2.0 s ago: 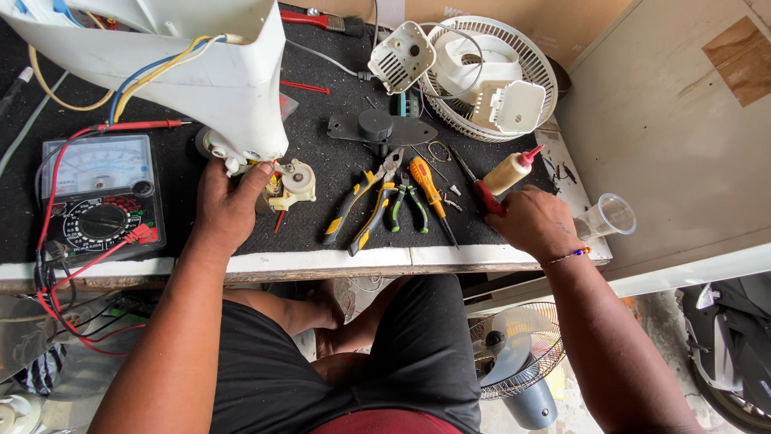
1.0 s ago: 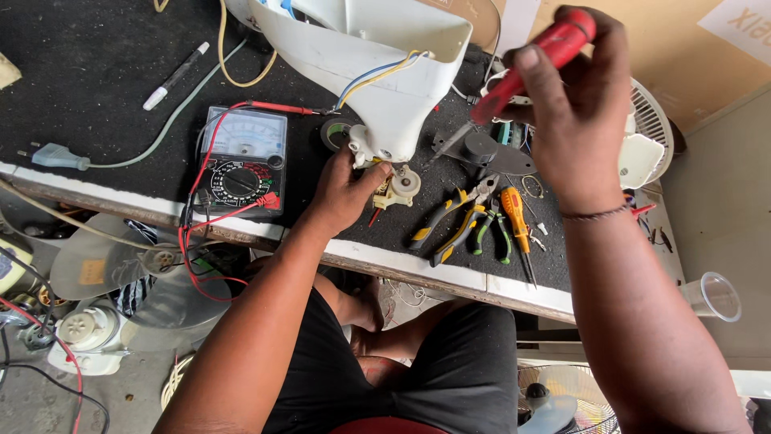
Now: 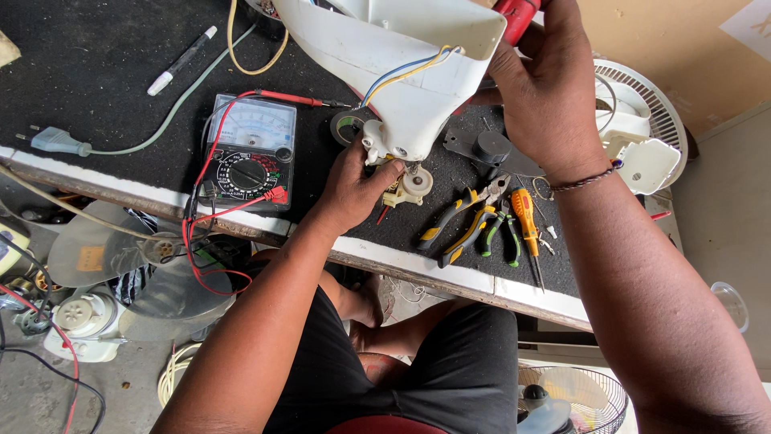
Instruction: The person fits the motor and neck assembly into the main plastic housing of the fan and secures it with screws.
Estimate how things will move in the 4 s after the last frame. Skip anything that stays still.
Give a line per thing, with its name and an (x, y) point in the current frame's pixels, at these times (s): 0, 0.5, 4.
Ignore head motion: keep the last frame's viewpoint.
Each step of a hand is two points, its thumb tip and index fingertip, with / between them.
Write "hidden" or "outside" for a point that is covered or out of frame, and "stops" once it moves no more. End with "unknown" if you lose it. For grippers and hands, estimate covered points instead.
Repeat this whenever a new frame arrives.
red-handled screwdriver: (512, 22) outside (463, 3)
right hand: (480, 32)/(507, 6) (470, 10)/outside (472, 6)/(465, 15)

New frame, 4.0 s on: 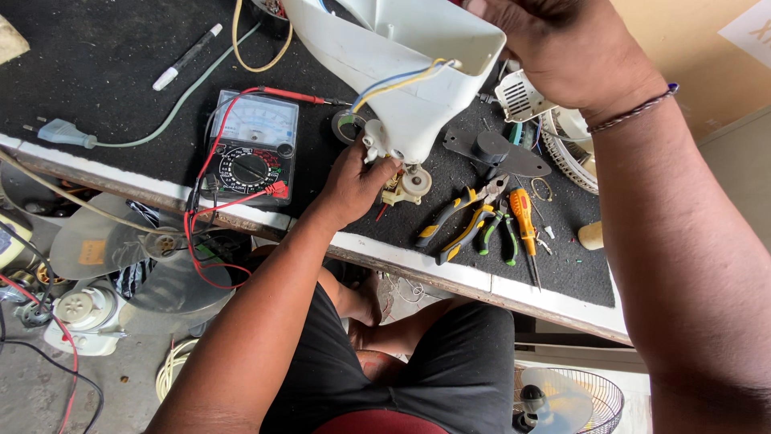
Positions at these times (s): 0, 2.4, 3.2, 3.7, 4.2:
red-handled screwdriver: (460, 4) (483, 4) (477, 5) (474, 6) (462, 13)
right hand: (469, 6)/(461, 15) (445, 20)/(461, 10) unknown

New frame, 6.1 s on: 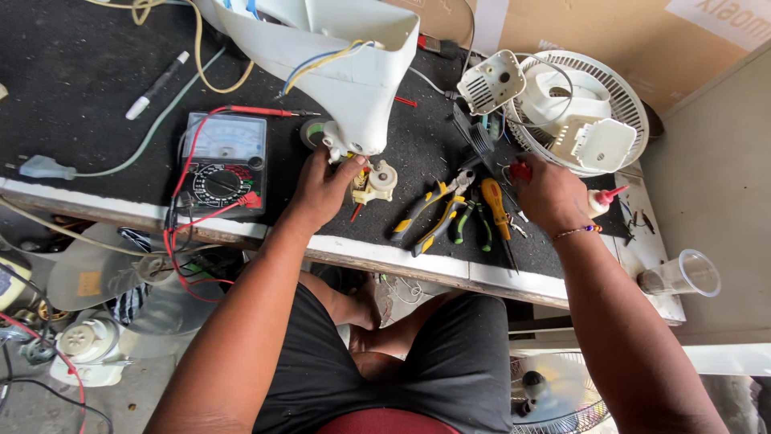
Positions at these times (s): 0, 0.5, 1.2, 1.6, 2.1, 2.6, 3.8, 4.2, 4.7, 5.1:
red-handled screwdriver: (520, 172) (527, 184) (536, 202) stops
white fan housing with motor and wires: (340, 60) (336, 62) (337, 89) (317, 220) (355, 232) (402, 241) (425, 201) (408, 199) (408, 188) (412, 187)
left hand: (362, 158)/(355, 140) (359, 174)/(356, 142) (351, 171)/(358, 148) (349, 173)/(346, 151) (389, 153)/(374, 137) (422, 174)/(416, 148) (386, 219)/(389, 175) (368, 215)/(363, 182) (373, 190)/(360, 176) (383, 197)/(363, 183)
right hand: (520, 181)/(520, 159) (450, 183)/(456, 151) (364, 201)/(376, 167) (400, 179)/(392, 141) (462, 182)/(436, 171) (462, 230)/(435, 230) (457, 247)/(446, 240) (455, 253)/(449, 246) (449, 238)/(444, 223) (445, 251)/(440, 248)

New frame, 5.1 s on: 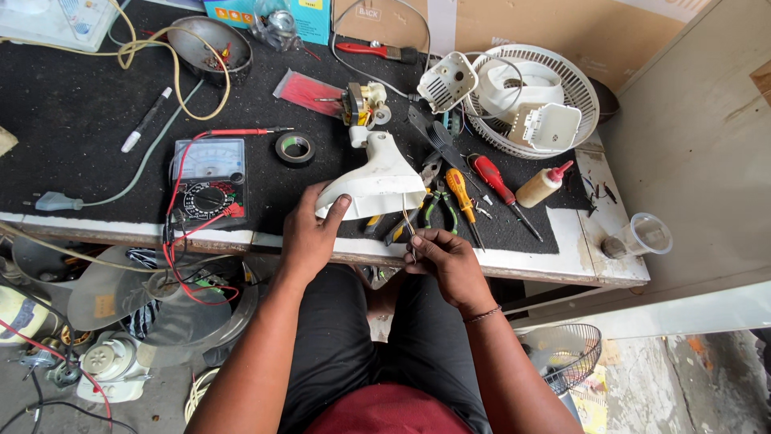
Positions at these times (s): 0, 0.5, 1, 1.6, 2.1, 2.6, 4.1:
left hand: (348, 194)/(333, 184) (396, 252)/(392, 241) (398, 233)/(401, 231) (386, 229)/(388, 226) (402, 235)/(398, 227) stops

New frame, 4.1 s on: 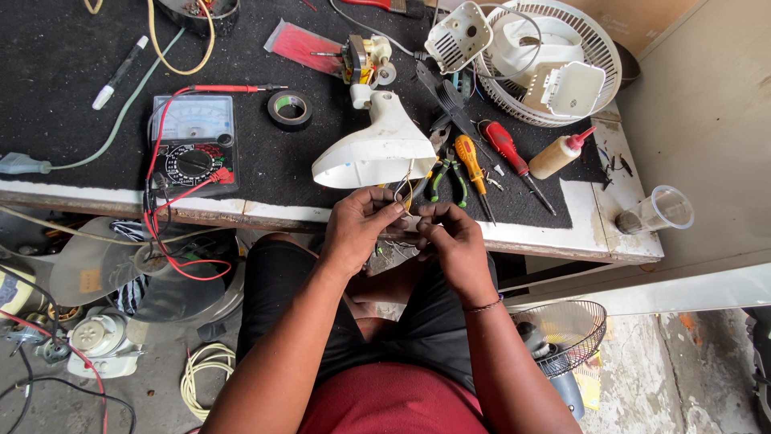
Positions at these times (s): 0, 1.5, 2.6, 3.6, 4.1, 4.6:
right hand: (419, 225)/(417, 214) (416, 224)/(413, 230) (421, 214)/(413, 203) (417, 203)/(414, 205) (418, 202)/(417, 205) (412, 219)/(418, 206)

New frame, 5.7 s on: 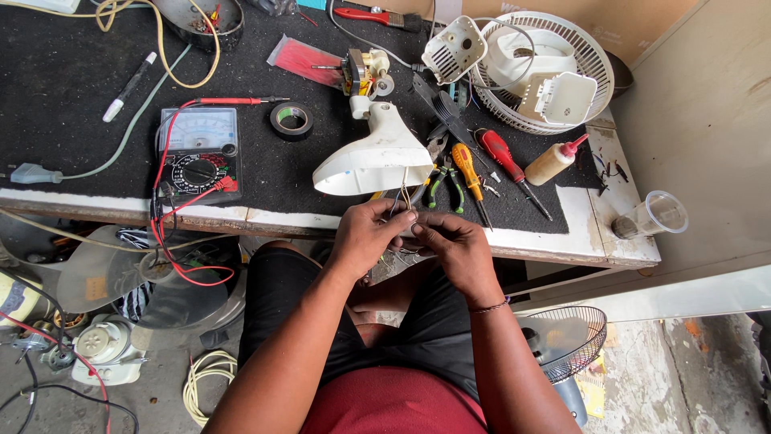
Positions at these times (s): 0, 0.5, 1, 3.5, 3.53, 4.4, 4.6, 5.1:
white vented motor cover: (454, 49) (454, 49) (454, 49) (454, 49) (454, 49) (453, 50) (453, 51) outside
left hand: (412, 213)/(407, 209) (404, 206)/(404, 204) (402, 205)/(403, 205) (399, 209)/(400, 209) (400, 209)/(400, 210) (384, 204)/(382, 198) stops
right hand: (408, 227)/(409, 218) (414, 233)/(413, 235) (420, 235)/(425, 233) (620, 329)/(623, 368) (620, 329)/(623, 368) (471, 44)/(484, 40) (474, 45)/(480, 33) outside

